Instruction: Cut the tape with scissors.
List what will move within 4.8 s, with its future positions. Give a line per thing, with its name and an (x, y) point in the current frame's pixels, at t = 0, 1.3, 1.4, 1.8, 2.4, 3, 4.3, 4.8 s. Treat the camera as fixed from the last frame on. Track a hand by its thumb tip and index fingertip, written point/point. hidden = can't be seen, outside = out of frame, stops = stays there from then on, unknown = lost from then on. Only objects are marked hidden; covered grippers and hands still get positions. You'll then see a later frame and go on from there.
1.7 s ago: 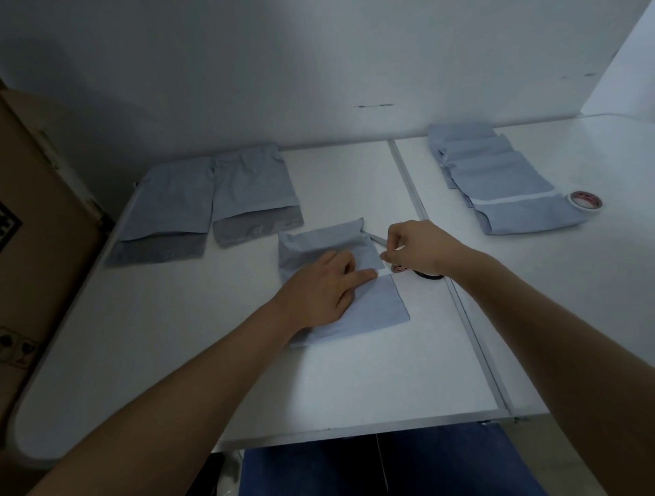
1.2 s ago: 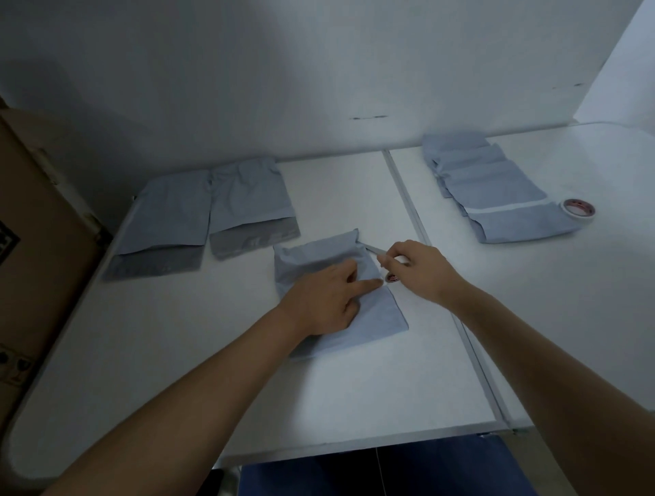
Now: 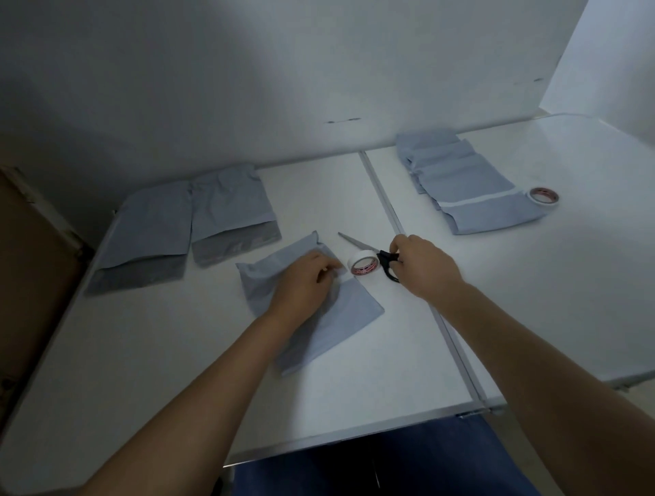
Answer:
black-handled scissors: (377, 254) (379, 254) (380, 254) (395, 247) (371, 261) (386, 301) (393, 285) (387, 252)
left hand: (329, 271)/(338, 266) (333, 288)/(342, 276) (333, 286)/(344, 274) (333, 282)/(344, 273) (333, 286)/(343, 276) stops
right hand: (396, 257)/(397, 251) (389, 265)/(379, 253) (394, 258)/(385, 248) (399, 255)/(412, 248) (368, 262)/(370, 286) (376, 300)/(394, 322) (385, 294)/(399, 288) (388, 271)/(402, 256)

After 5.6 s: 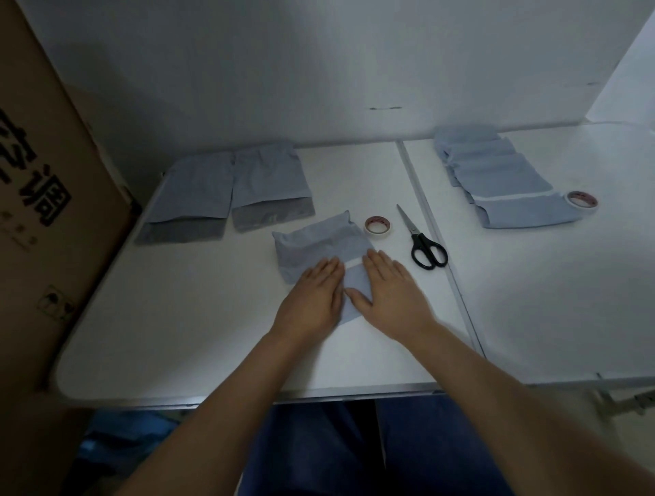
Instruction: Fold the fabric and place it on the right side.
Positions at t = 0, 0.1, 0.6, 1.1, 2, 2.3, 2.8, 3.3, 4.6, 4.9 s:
gray-blue fabric pouch: (336, 268) (337, 268) (327, 275) (335, 284) (340, 281) (338, 282) (341, 280) (380, 223) (536, 206) (538, 208)
left hand: (341, 283)/(339, 256) (341, 283)/(339, 257) (329, 292)/(332, 264) (325, 307)/(322, 275) (292, 276)/(285, 281) (298, 275)/(293, 291) (293, 293)/(295, 301) (314, 210)/(316, 215) (502, 204)/(496, 211) (499, 209)/(492, 220)
right hand: (351, 288)/(367, 257) (350, 289)/(372, 252) (354, 285)/(367, 248) (342, 304)/(351, 269) (371, 260)/(385, 257) (372, 257)/(382, 265) (375, 257)/(378, 267) (424, 199)/(418, 207) (570, 182)/(584, 181) (494, 208)/(495, 196)

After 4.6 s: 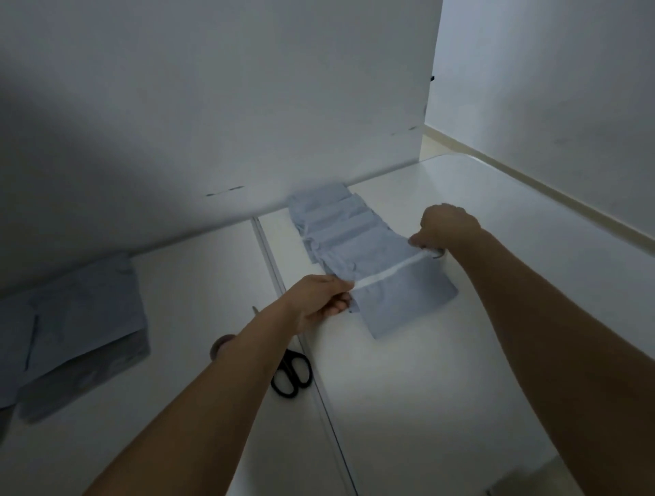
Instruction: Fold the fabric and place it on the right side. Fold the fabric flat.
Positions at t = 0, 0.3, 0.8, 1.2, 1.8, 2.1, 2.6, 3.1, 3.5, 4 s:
gray-blue fabric pouch: (85, 329) (85, 329) (85, 329) (85, 329) (84, 327) (101, 366) (136, 409) (157, 469) (162, 477) (172, 443)
left hand: (354, 284)/(353, 290) (353, 290)/(352, 301) (321, 286)/(323, 281) (292, 295)/(303, 300) (120, 375)/(124, 354) (140, 415)/(160, 388) (86, 415)/(102, 382) (133, 479)/(145, 437) (113, 467)/(115, 429) (88, 436)/(82, 397)
right hand: (413, 238)/(425, 234) (353, 283)/(354, 265) (347, 271)/(349, 248) (291, 277)/(298, 246) (164, 344)/(165, 311) (157, 365)/(157, 334) (148, 401)/(133, 385) (159, 420)/(142, 411) (139, 446)/(145, 419) (140, 425)/(150, 394)

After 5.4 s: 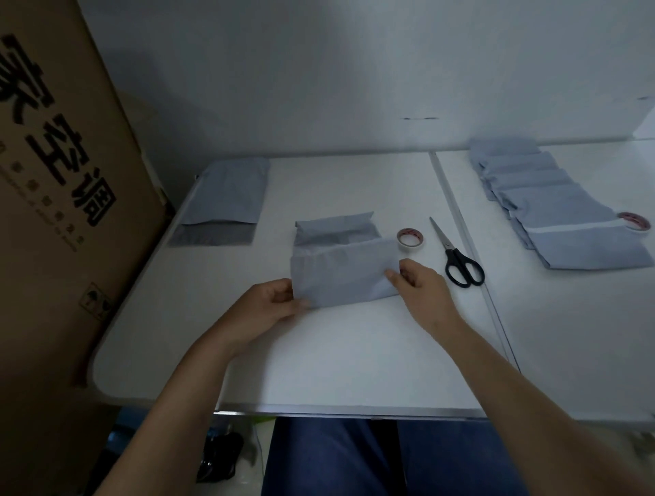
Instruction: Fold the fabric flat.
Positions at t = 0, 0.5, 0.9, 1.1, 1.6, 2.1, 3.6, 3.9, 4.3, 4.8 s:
left hand: (309, 302)/(313, 288) (296, 286)/(294, 283) (292, 296)/(302, 282) (293, 294)/(302, 279) (291, 295)/(302, 277) (317, 295)/(323, 268) (318, 297)/(313, 268) (308, 305)/(293, 271) (322, 296)/(317, 268) (321, 296)/(318, 268)
right hand: (389, 272)/(397, 285) (382, 282)/(373, 266) (384, 292)/(377, 275) (392, 296)/(384, 281) (342, 304)/(338, 286) (341, 306)/(334, 277) (330, 309)/(363, 267) (333, 309)/(364, 266) (335, 310)/(365, 267) (396, 301)/(426, 267)

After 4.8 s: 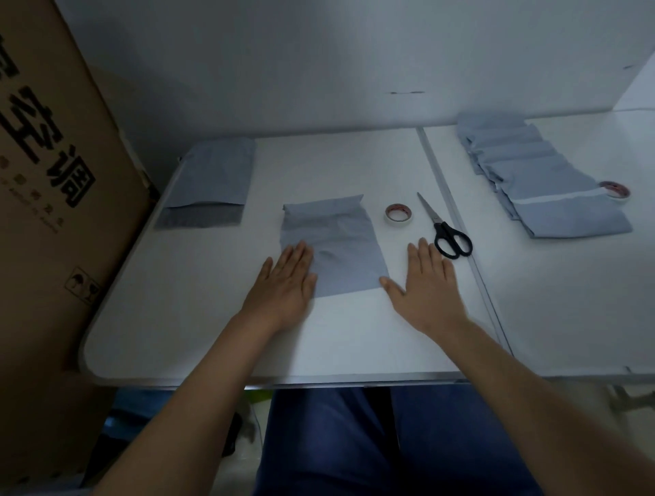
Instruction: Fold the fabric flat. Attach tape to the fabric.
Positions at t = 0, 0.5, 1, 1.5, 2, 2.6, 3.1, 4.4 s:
white tape roll with red core: (398, 214) (398, 214) (398, 214) (398, 214) (398, 214) (397, 202) (351, 213) (344, 221)
left hand: (311, 272)/(307, 245) (319, 260)/(315, 253) (334, 290)/(323, 290) (305, 296)/(295, 293) (272, 282)/(274, 281) (325, 217)/(332, 212) (340, 213)/(342, 201) (340, 217)/(337, 210)
right hand: (385, 274)/(414, 241) (356, 272)/(352, 271) (345, 290)/(350, 274) (373, 285)/(371, 273) (389, 259)/(381, 253) (392, 211)/(391, 208) (358, 210)/(355, 214) (352, 222)/(338, 223)

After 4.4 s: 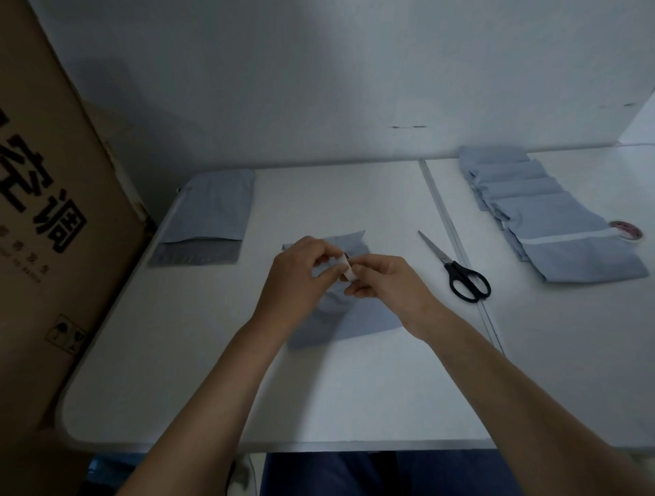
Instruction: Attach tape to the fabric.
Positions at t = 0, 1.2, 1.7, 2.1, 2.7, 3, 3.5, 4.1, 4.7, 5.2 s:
white tape roll with red core: (347, 268) (347, 272) (349, 253) (346, 244) (329, 246) (330, 257) (321, 265) (323, 277) stops
left hand: (342, 264)/(340, 255) (298, 236)/(310, 250) (327, 259)/(329, 267) (328, 251)/(332, 254) (304, 254)/(303, 261) (290, 265)/(291, 274) (287, 275)/(288, 283) (285, 283)/(282, 294) stops
right hand: (356, 268)/(340, 268) (345, 263)/(335, 262) (335, 253)/(330, 252) (359, 221)/(332, 240) (324, 235)/(326, 242) (319, 251)/(325, 257) (319, 253)/(337, 252) (315, 270)/(332, 264) (311, 272)/(329, 266) (307, 277)/(325, 267)

